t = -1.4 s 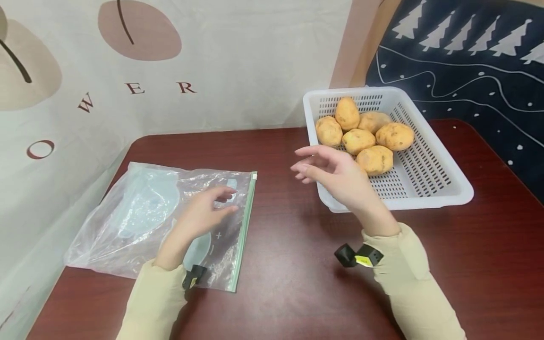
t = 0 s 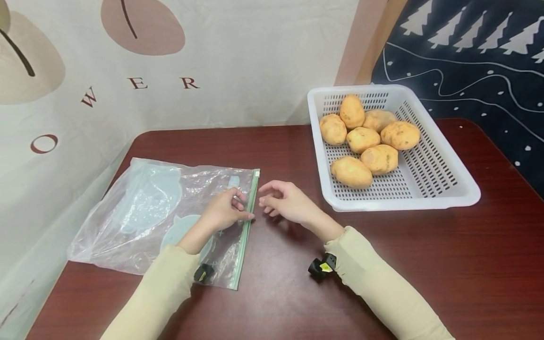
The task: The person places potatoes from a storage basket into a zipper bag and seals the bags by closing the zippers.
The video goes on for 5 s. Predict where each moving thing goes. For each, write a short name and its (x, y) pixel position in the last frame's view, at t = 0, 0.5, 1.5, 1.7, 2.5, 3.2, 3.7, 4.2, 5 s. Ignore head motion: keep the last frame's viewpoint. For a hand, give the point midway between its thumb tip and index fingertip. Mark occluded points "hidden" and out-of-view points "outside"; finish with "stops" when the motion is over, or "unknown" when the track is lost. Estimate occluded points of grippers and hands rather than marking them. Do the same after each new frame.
clear zipper bag with green seal: (173, 221) (173, 221) (174, 219) (175, 216) (180, 213) (180, 206) (183, 202) (191, 200) (195, 202)
left hand: (241, 210) (236, 210) (232, 207) (230, 203) (231, 197) (210, 187) (191, 181) (178, 186) (171, 191)
right hand: (252, 198) (253, 195) (249, 202) (248, 200) (245, 197) (255, 188) (261, 180) (268, 177) (268, 176)

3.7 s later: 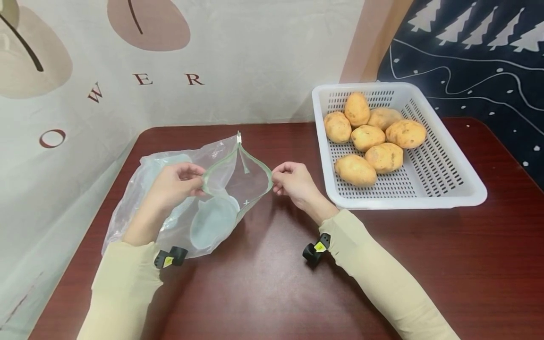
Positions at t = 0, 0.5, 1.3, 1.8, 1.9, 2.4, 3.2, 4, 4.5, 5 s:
clear zipper bag with green seal: (187, 198) (195, 196) (199, 199) (197, 200) (197, 200) (186, 204) (187, 208) (204, 198) (203, 196) (200, 202)
left hand: (195, 178) (183, 182) (176, 187) (187, 183) (187, 182) (193, 180) (214, 183) (173, 191) (172, 189) (194, 184)
right hand: (265, 178) (271, 174) (271, 173) (268, 173) (269, 172) (262, 172) (252, 184) (278, 171) (275, 171) (269, 178)

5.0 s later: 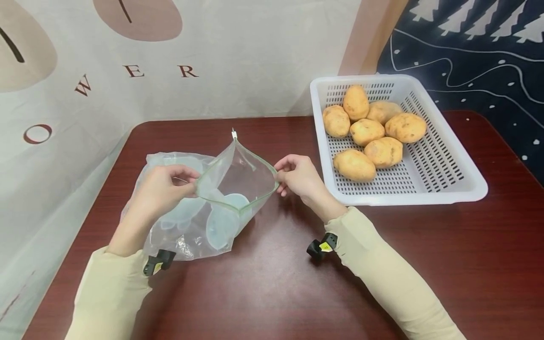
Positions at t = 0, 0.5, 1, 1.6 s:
right hand: (267, 174) (268, 175) (270, 181) (303, 155)

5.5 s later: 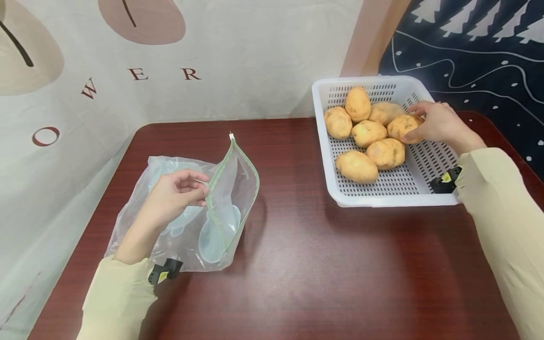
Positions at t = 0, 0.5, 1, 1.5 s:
oval potato with dark spots: (406, 128) (406, 120) (395, 109) (376, 96)
right hand: (401, 122) (406, 111) (396, 100) (379, 88)

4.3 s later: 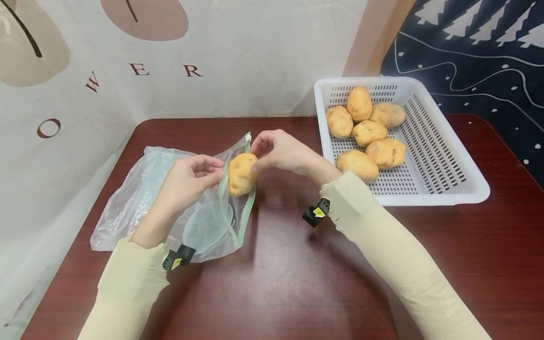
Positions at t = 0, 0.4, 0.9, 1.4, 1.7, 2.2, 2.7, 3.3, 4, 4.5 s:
oval potato with dark spots: (241, 175) (236, 182) (228, 188) stops
right hand: (245, 163) (239, 172) (233, 181) (239, 160) (250, 131) (306, 92) (347, 95) (362, 112) (387, 124) (383, 136)

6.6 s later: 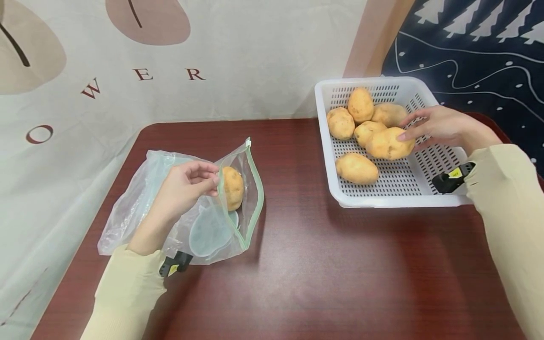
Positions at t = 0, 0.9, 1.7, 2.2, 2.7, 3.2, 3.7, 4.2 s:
long knobbly yellow potato: (390, 144) (395, 123) (349, 112) (303, 132) (262, 165) (252, 184) (248, 191) (244, 191)
right hand: (391, 131) (397, 112) (353, 102) (305, 120) (262, 153) (251, 174) (245, 181) (243, 182)

